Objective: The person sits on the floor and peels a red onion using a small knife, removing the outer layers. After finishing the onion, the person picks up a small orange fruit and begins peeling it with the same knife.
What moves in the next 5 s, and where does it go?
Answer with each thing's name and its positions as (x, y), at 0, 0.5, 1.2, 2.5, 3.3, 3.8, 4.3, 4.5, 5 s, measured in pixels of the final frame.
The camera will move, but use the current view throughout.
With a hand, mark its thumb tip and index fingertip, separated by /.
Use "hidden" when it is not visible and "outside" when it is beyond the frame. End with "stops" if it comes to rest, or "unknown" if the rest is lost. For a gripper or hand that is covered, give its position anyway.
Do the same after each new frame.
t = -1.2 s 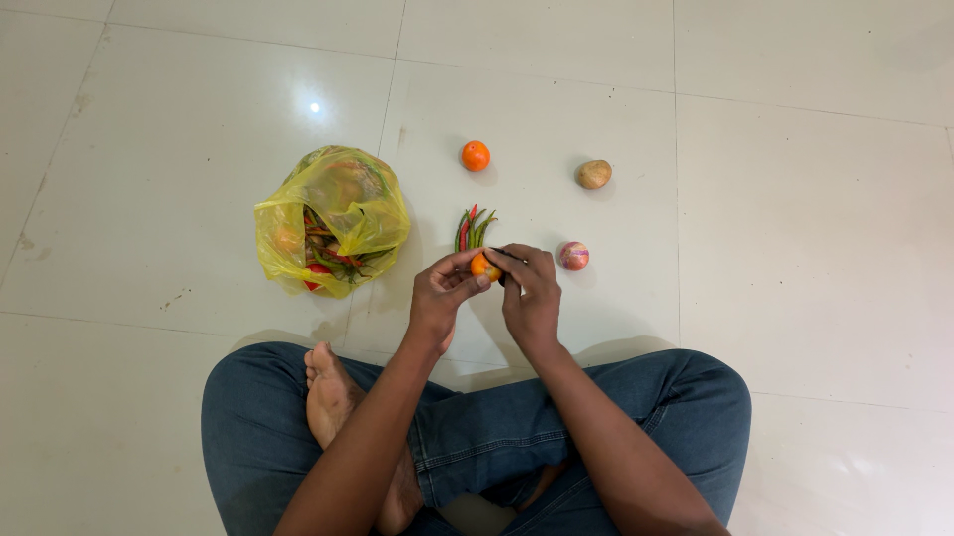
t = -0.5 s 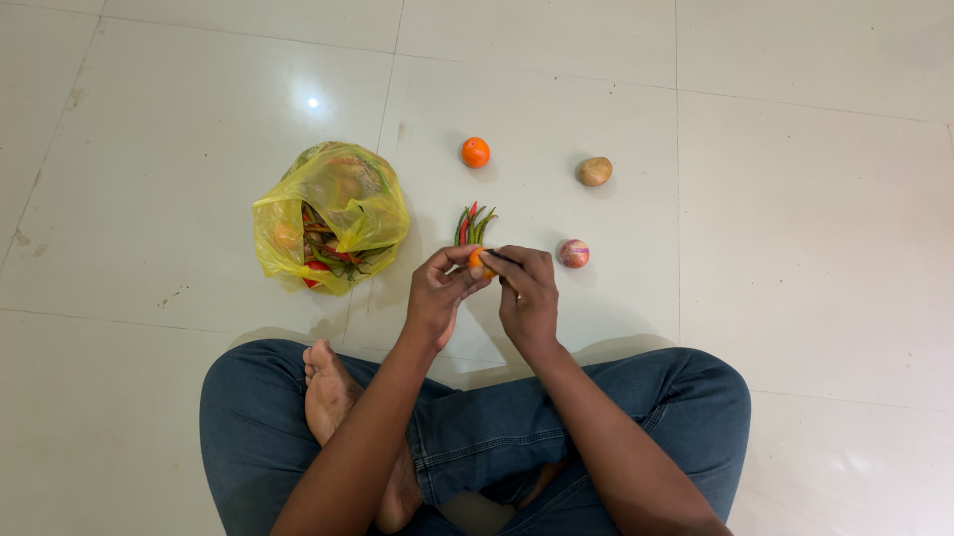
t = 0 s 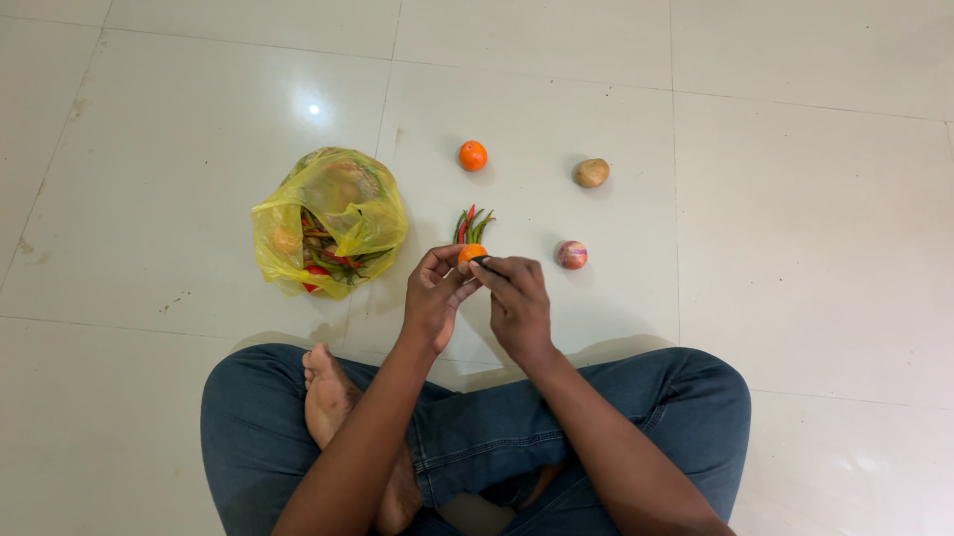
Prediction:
small black-handled knife: (481, 261) (503, 270) (501, 272) (489, 269) (497, 273) (483, 260) (489, 272) (484, 259) (481, 258)
left hand: (467, 265)/(465, 250) (483, 279)/(481, 249) (479, 274)/(478, 254) (463, 260)/(463, 254) (475, 272)/(477, 252) (463, 259)/(469, 254) stops
right hand: (496, 281)/(477, 259) (508, 264)/(493, 244) (506, 266)/(488, 247) (495, 271)/(484, 251) (504, 269)/(487, 252) (491, 279)/(474, 257) (495, 272)/(478, 250) (491, 277)/(474, 258) (488, 280)/(474, 259)

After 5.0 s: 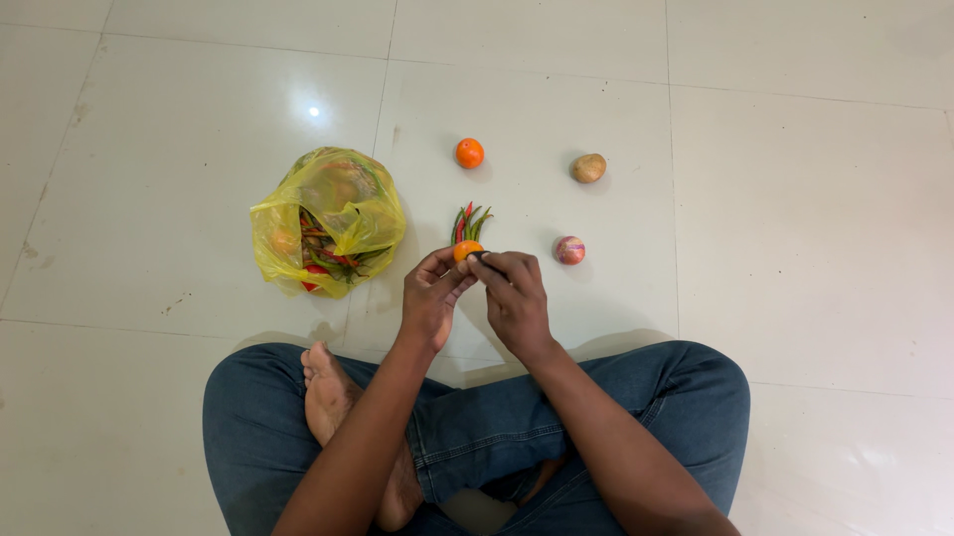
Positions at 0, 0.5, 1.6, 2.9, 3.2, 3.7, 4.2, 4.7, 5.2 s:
small orange fruit: (468, 255) (477, 264) (473, 284) (471, 259) (475, 266) (463, 257) (470, 263) (470, 266) (467, 258)
small black-handled knife: (480, 256) (497, 270) (493, 283) (474, 261) (493, 269) (464, 265) (489, 269) (482, 265) (475, 267)
left hand: (465, 265)/(465, 249) (476, 278)/(475, 246) (476, 295)/(472, 265) (467, 268)/(464, 252) (479, 282)/(474, 247) (465, 272)/(459, 237) (471, 285)/(465, 241) (477, 286)/(473, 247) (467, 273)/(462, 244)
right hand: (488, 277)/(473, 257) (503, 264)/(486, 244) (495, 282)/(477, 262) (487, 280)/(470, 264) (497, 266)/(479, 250) (481, 286)/(462, 268) (495, 264)/(481, 249) (492, 275)/(471, 259) (487, 282)/(468, 263)

